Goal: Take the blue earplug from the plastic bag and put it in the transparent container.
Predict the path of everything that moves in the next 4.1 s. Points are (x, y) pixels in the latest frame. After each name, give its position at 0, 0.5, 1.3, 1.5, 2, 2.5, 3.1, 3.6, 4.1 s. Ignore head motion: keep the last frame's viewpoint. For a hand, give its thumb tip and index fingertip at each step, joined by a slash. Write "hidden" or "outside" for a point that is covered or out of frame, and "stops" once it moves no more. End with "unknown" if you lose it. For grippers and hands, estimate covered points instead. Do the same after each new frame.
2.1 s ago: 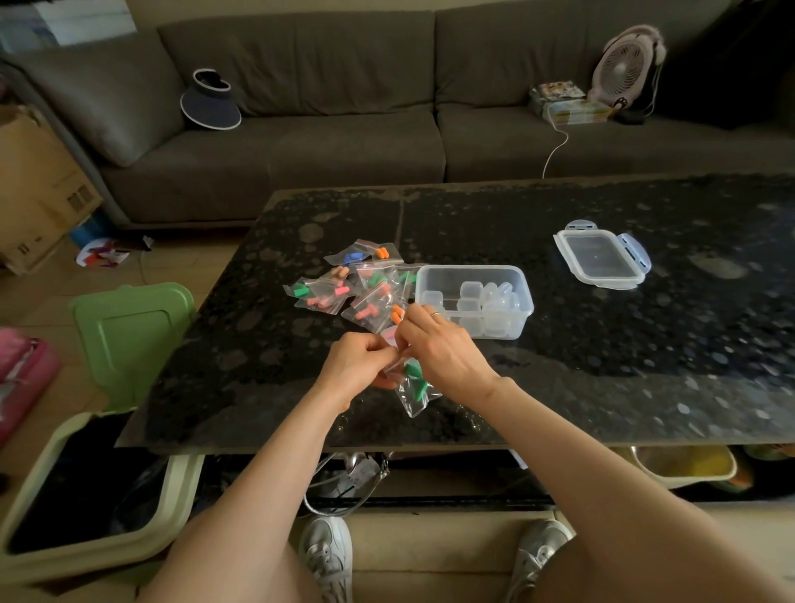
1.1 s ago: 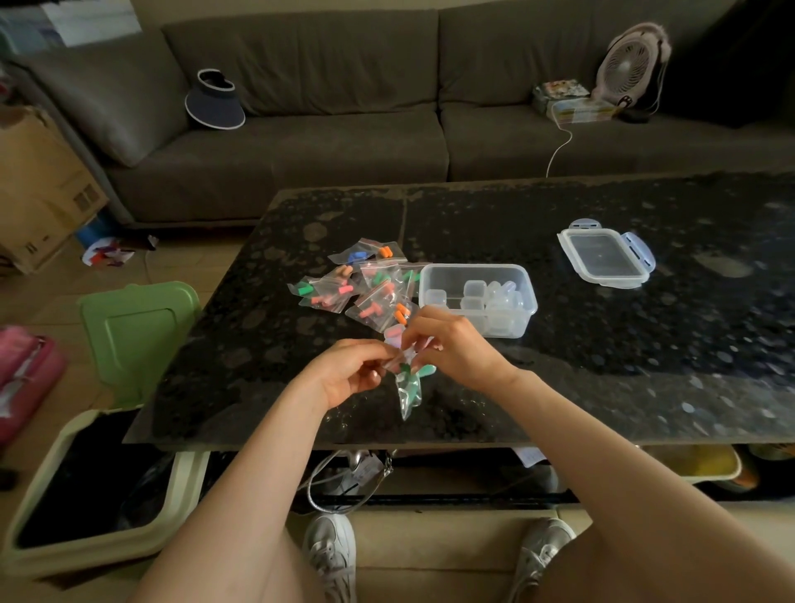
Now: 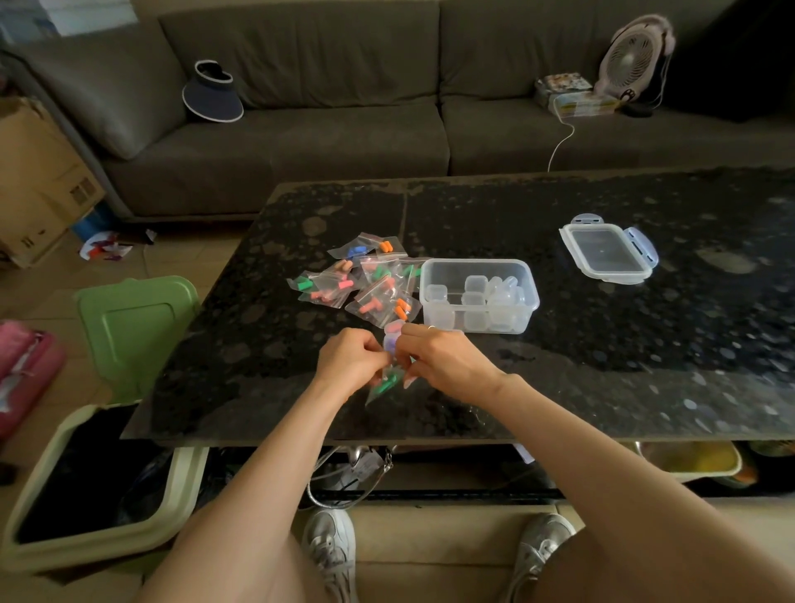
small clear zip bag: (386, 383) (387, 370) (397, 328) (385, 337) (370, 346) (360, 338) (345, 328) (340, 326) (359, 334)
pair of green earplugs: (385, 387) (386, 379) (367, 351) (363, 344) (358, 347) (355, 336) (340, 326) (340, 327) (358, 334)
left hand: (389, 354)/(385, 359) (394, 336)/(398, 348) (404, 332)/(402, 322) (402, 349)/(390, 330) (369, 358)/(369, 321) (353, 339)/(344, 316) (352, 335)/(334, 299) (344, 330)/(333, 299) (352, 335)/(349, 315)
right hand: (410, 365)/(400, 362) (415, 363)/(410, 361) (409, 345)/(404, 345) (410, 328)/(401, 337) (390, 345)/(392, 348) (383, 343)/(380, 343) (380, 330)/(377, 330) (358, 343)/(354, 339) (362, 350)/(363, 350)

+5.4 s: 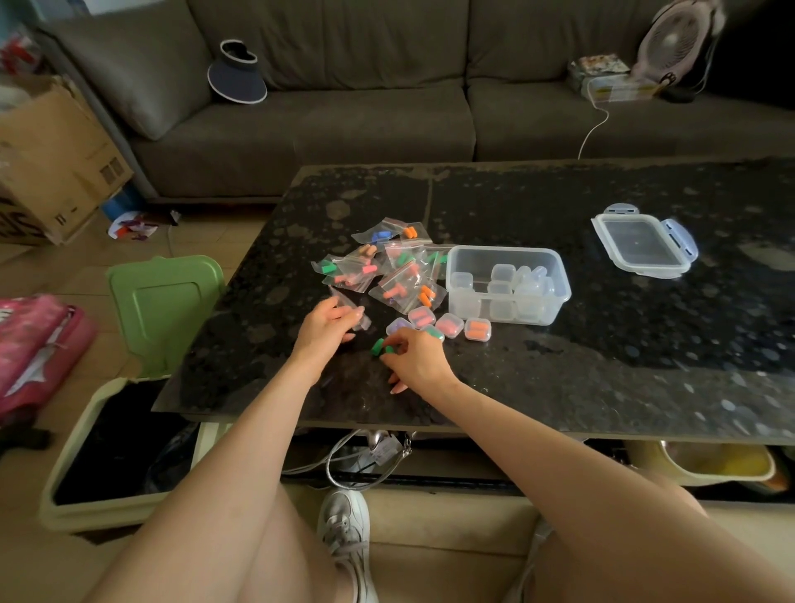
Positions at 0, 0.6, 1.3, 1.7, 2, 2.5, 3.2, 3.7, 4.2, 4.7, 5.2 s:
small clear zip bag: (350, 311) (308, 317) (323, 320) stops
pair of green earplugs: (383, 348) (384, 340) (414, 307) (423, 297) (417, 292) (413, 299) (407, 310) (407, 313) (409, 311) (412, 320) (402, 306)
small clear earplug case: hidden hidden hidden hidden hidden (443, 275) (427, 309) (434, 312) (428, 311) (429, 315) (444, 317)
left hand: (360, 310)/(341, 297) (374, 324)/(357, 311) (419, 310)/(406, 307) (425, 300)/(428, 292) (420, 296)/(422, 290) (404, 298)/(423, 295) (441, 318)/(429, 300) (437, 326)/(431, 294) (432, 320)/(431, 295) (434, 328)/(431, 303) (400, 295)/(417, 289)
right hand: (387, 355)/(385, 343) (396, 338)/(391, 329) (440, 301)/(430, 297) (477, 261)/(482, 264) (457, 279)/(469, 272) (447, 278)/(439, 264) (421, 301)/(419, 315) (431, 325)/(431, 311) (424, 311)/(424, 308) (425, 313)/(423, 319) (432, 327)/(435, 315)

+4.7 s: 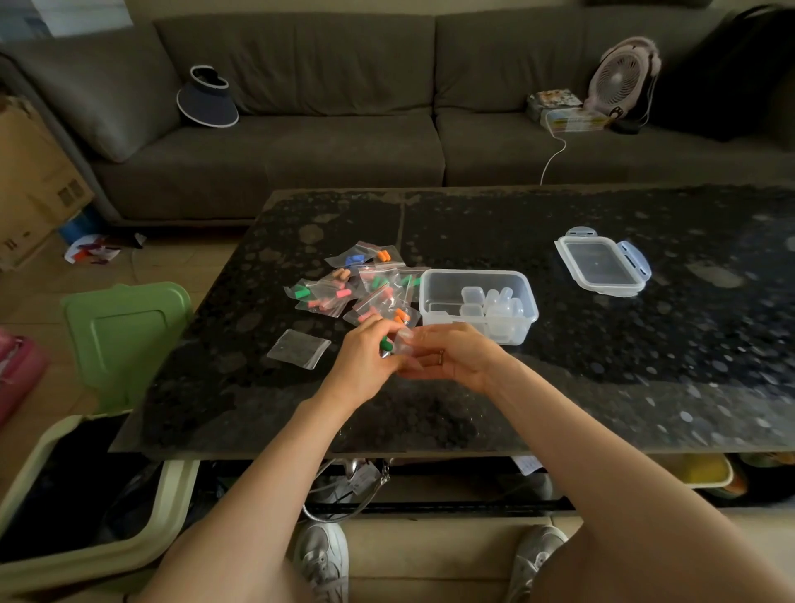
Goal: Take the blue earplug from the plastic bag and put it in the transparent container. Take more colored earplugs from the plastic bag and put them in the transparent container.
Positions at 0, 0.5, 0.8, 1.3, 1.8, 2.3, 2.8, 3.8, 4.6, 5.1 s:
small clear zip bag: (298, 348) (298, 348) (298, 348) (298, 348) (298, 348) (298, 348) (298, 348) (297, 341) (72, 454) hidden
pair of green earplugs: (386, 344) (376, 330) (365, 322) (387, 346) (386, 345) (393, 345) (387, 349) hidden (398, 340) (398, 340)
small clear earplug case: (404, 339) (418, 340) (408, 353) (413, 341) (405, 342) (397, 341) (386, 349) hidden (398, 340) (398, 340)
left hand: (409, 352)/(405, 327) (375, 320)/(391, 313) (364, 324)/(371, 300) (385, 346)/(391, 343) (389, 340)/(379, 330) (384, 319)/(387, 337) (384, 344)/(375, 334) (307, 357)/(294, 348) (75, 450)/(67, 480) (255, 311)/(253, 307)
right hand: (399, 338)/(397, 344) (407, 351)/(409, 338) (401, 359)/(403, 353) (395, 353)/(404, 316) (393, 360)/(396, 318) (393, 352)/(399, 320) (430, 326)/(427, 318) (374, 347)/(361, 337) (268, 363)/(258, 361) (345, 339)/(335, 338)

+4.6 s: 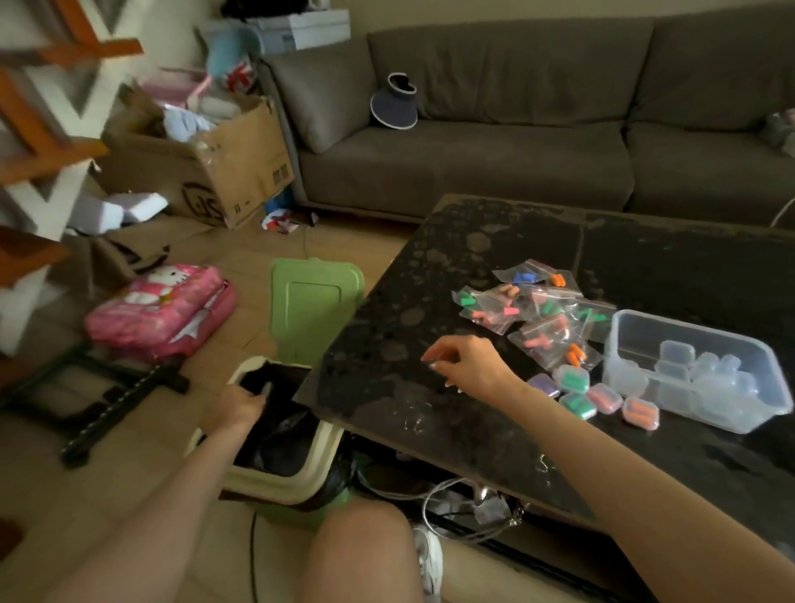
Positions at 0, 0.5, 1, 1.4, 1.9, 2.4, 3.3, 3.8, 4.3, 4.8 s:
clear zip bag: (571, 347) (571, 347) (566, 342) (600, 391) (608, 410) (584, 405) (592, 363) (591, 358) (584, 366) (577, 358)
pair of orange earplugs: (575, 356) (575, 356) (575, 356) (599, 402) (600, 417) (566, 411) (569, 370) (558, 356) (547, 358) (547, 353)
left hand: (263, 387)/(253, 409) (430, 310)/(429, 306) (544, 336)/(533, 325) (592, 373)/(583, 352) (597, 365)/(595, 368) (599, 371)/(571, 378) (569, 362)/(564, 357) (554, 348)/(550, 343) (549, 346)/(542, 340) (552, 332)/(537, 340)
right hand: (434, 364)/(424, 359) (518, 363)/(506, 358) (594, 378)/(582, 371) (603, 355)/(615, 322) (608, 368)/(611, 356) (595, 374)/(608, 372) (627, 361)/(636, 362) (620, 371)/(638, 377) (604, 376)/(596, 375) (583, 393)/(574, 389)

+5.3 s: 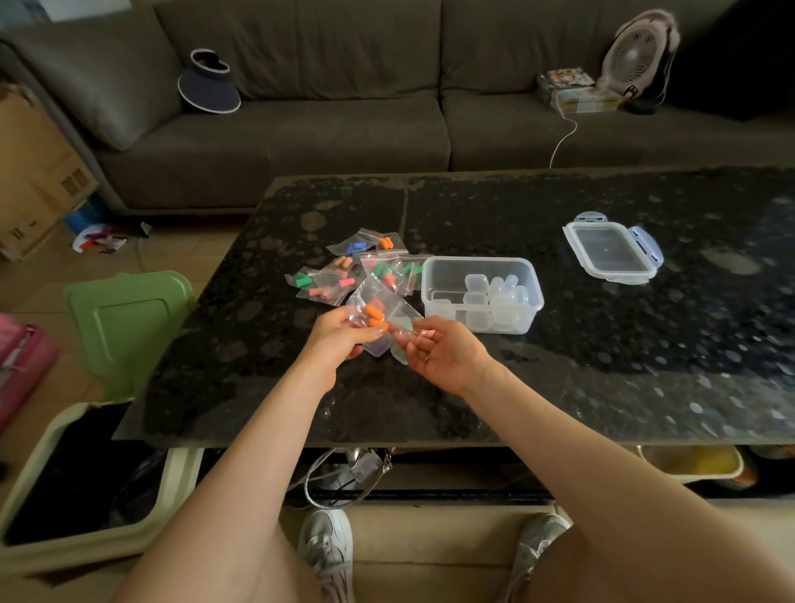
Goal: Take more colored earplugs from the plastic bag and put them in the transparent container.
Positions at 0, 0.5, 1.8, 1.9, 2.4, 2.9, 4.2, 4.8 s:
clear zip bag: (381, 308) (377, 312) (346, 324) (350, 317) (345, 318) (316, 325) (300, 330) (300, 330)
pair of orange earplugs: (375, 316) (375, 330) (373, 353) (372, 352) (365, 353) (378, 342) (402, 318) (409, 316)
left hand: (385, 323)/(379, 314) (351, 295)/(352, 298) (368, 342)/(365, 336) (362, 335)/(356, 345) (363, 332)/(359, 340) (343, 323)/(338, 338) (395, 308)/(403, 304) (409, 301)/(409, 295)
right hand: (407, 328)/(404, 332) (406, 335)/(403, 336) (386, 358)/(378, 347) (388, 358)/(377, 349) (371, 359)/(377, 349) (378, 345)/(387, 346) (481, 274)/(488, 269) (441, 270)/(434, 272)

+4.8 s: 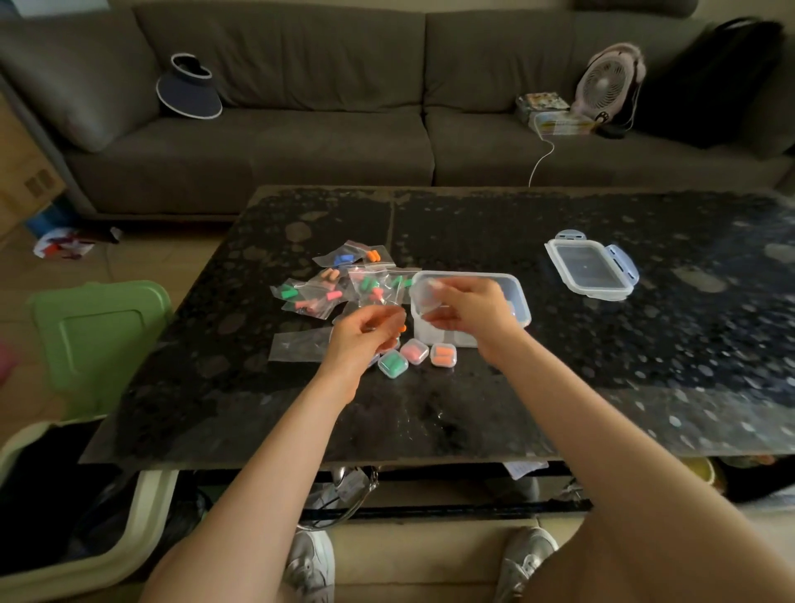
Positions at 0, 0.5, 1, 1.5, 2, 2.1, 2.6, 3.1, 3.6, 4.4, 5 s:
pair of orange earplugs: (400, 331) hidden hidden hidden (365, 322) (361, 318) (385, 335) (385, 337) (387, 344) stops
small clear earplug case: (426, 296) (401, 329) (393, 330) (394, 332) (402, 331) (401, 334) (403, 339) (398, 337) (396, 339) stops
left hand: (401, 316)/(400, 310) (412, 335)/(407, 315) (404, 336)/(395, 321) (398, 345)/(385, 325) (359, 318)/(365, 310) (349, 310)/(357, 303) (385, 330)/(379, 319) (388, 328)/(387, 322) (392, 334)/(387, 326) (376, 316)/(384, 323) (391, 330)/(388, 339)
right hand: (432, 285)/(426, 287) (407, 329)/(404, 329) (391, 324)/(395, 336) (400, 332)/(412, 319) (405, 341)/(402, 335) (402, 346)/(401, 340) (400, 352)/(396, 347) (401, 352)/(398, 347) (385, 350)/(397, 314) (386, 344)/(395, 308) (384, 353)/(389, 323)

